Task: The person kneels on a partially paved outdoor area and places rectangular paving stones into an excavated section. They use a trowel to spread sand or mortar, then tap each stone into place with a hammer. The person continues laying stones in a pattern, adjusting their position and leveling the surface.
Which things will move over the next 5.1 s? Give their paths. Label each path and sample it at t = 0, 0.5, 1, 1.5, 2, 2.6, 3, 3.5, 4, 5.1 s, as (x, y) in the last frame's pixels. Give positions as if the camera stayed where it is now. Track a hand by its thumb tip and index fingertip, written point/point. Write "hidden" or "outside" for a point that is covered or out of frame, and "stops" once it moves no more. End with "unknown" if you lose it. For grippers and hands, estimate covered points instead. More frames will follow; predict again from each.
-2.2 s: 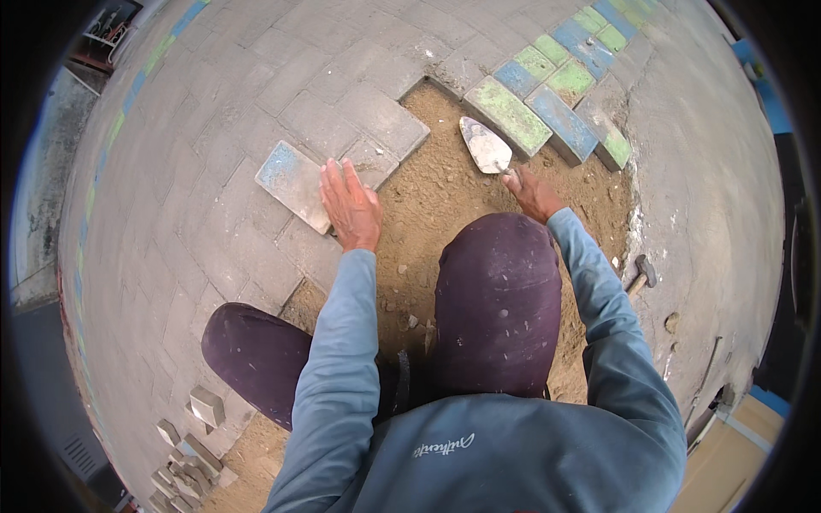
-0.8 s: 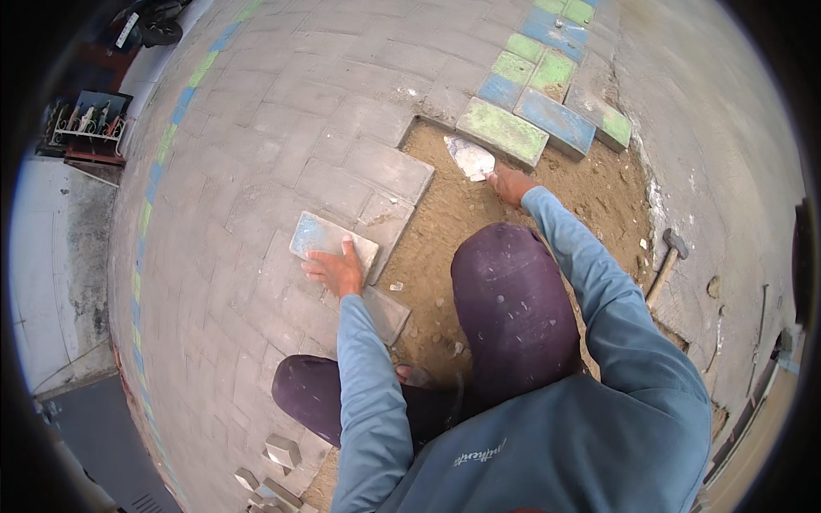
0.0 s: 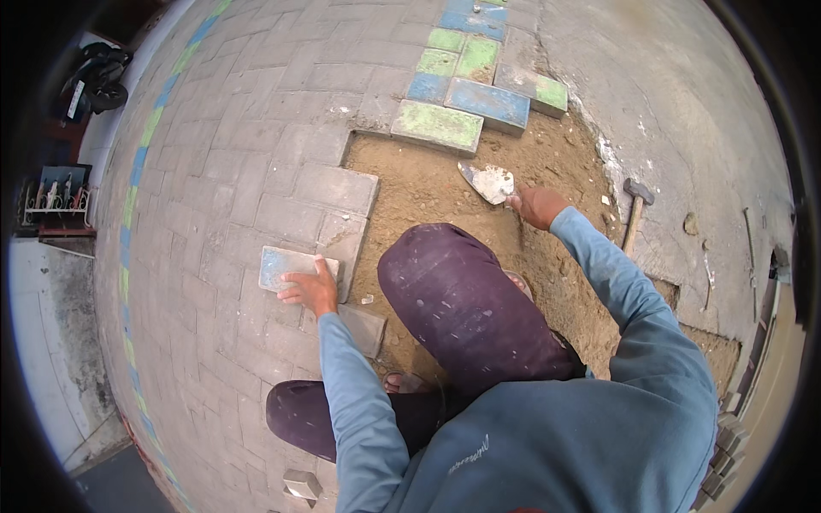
pointed trowel with wooden handle: (493, 185) (442, 189) (385, 158) (432, 181) (559, 259) (565, 263) stops
faded blue and grey paving stone: (298, 272) (296, 272) (298, 270) (293, 276) (303, 270) (439, 206) (440, 204) (433, 169) (390, 145) (386, 151)
left hand: (319, 256)/(280, 279) (321, 253)/(278, 278) (326, 252)/(280, 278) (309, 253)/(265, 285) (311, 251)/(268, 265) (421, 195)/(395, 206) (325, 268)/(298, 275) (342, 265)/(314, 272) stops
right hand: (510, 199)/(520, 191) (462, 208)/(470, 208) (394, 159)/(404, 162) (461, 190)/(470, 180) (577, 255)/(584, 250) (451, 224)/(469, 193) (431, 228)/(436, 178) (426, 199)/(418, 150) (385, 172)/(370, 133) (392, 166)/(383, 150)

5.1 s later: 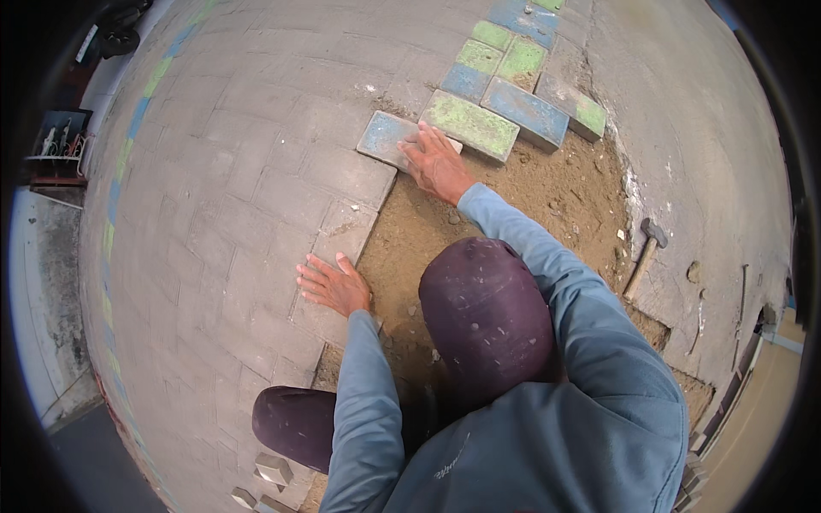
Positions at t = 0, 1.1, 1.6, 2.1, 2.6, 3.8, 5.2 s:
club hammer with wooden handle: (647, 253) (469, 137) (384, 123) (368, 114) (383, 127) (388, 123) (392, 130)
right hand: (412, 163)/(405, 143) (479, 162)/(488, 151) (398, 135)/(414, 127) (393, 129)/(407, 117) (405, 143)/(416, 133) (403, 139)/(416, 130) (411, 149)/(423, 140)

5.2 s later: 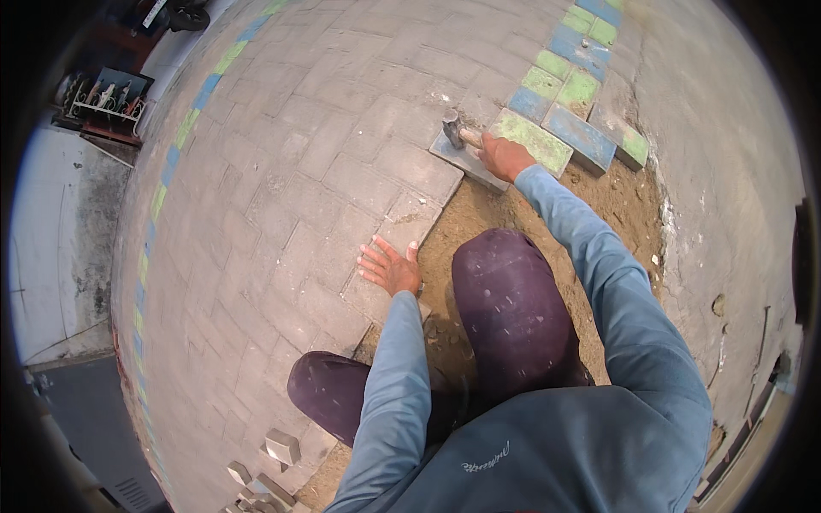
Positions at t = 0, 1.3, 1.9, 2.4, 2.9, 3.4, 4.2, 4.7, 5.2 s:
pointed trowel with wooden handle: hidden (623, 345) (565, 290) (493, 233) (496, 239) (481, 242) (482, 244) (482, 241) (611, 254)
club hammer with wooden handle: (466, 135) (692, 267) (679, 277) stops
left hand: (413, 246)/(372, 241) (424, 253)/(401, 239) (412, 277)/(365, 250) (414, 268)/(370, 240) (409, 272)/(371, 245) (404, 273)/(359, 235) (406, 278)/(362, 236) (403, 276)/(360, 234) (408, 269)/(367, 236)
right hand: (479, 155)/(490, 149) (684, 276)/(686, 284) (613, 317)/(611, 312) (514, 246)/(507, 233) (501, 256)/(503, 251) (490, 262)/(493, 259) (491, 250)/(495, 255) (499, 270)/(500, 265) (609, 288)/(614, 271)

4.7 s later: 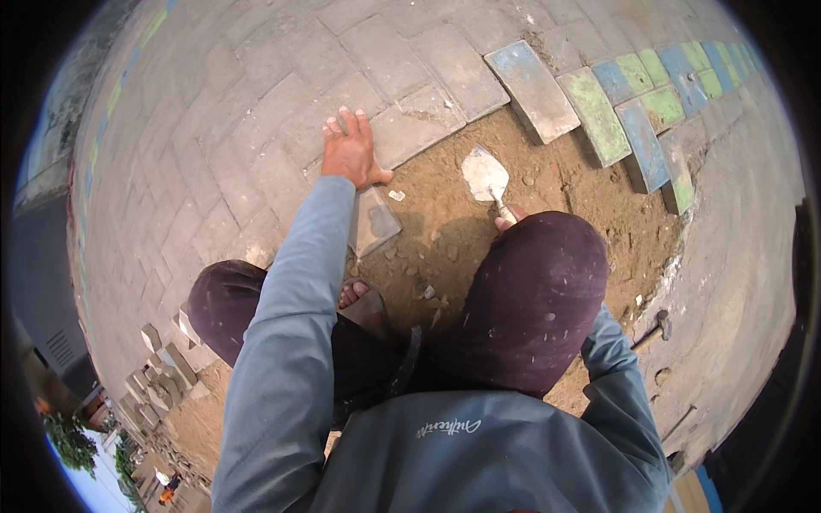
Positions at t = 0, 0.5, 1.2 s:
pointed trowel with wooden handle: (488, 178) (603, 266) hidden
left hand: (386, 176)/(358, 111) (395, 170)/(365, 116) (264, 215)/(251, 232)
right hand: (496, 220)/(497, 215) (589, 298)/(602, 286) (651, 316)/(663, 276)

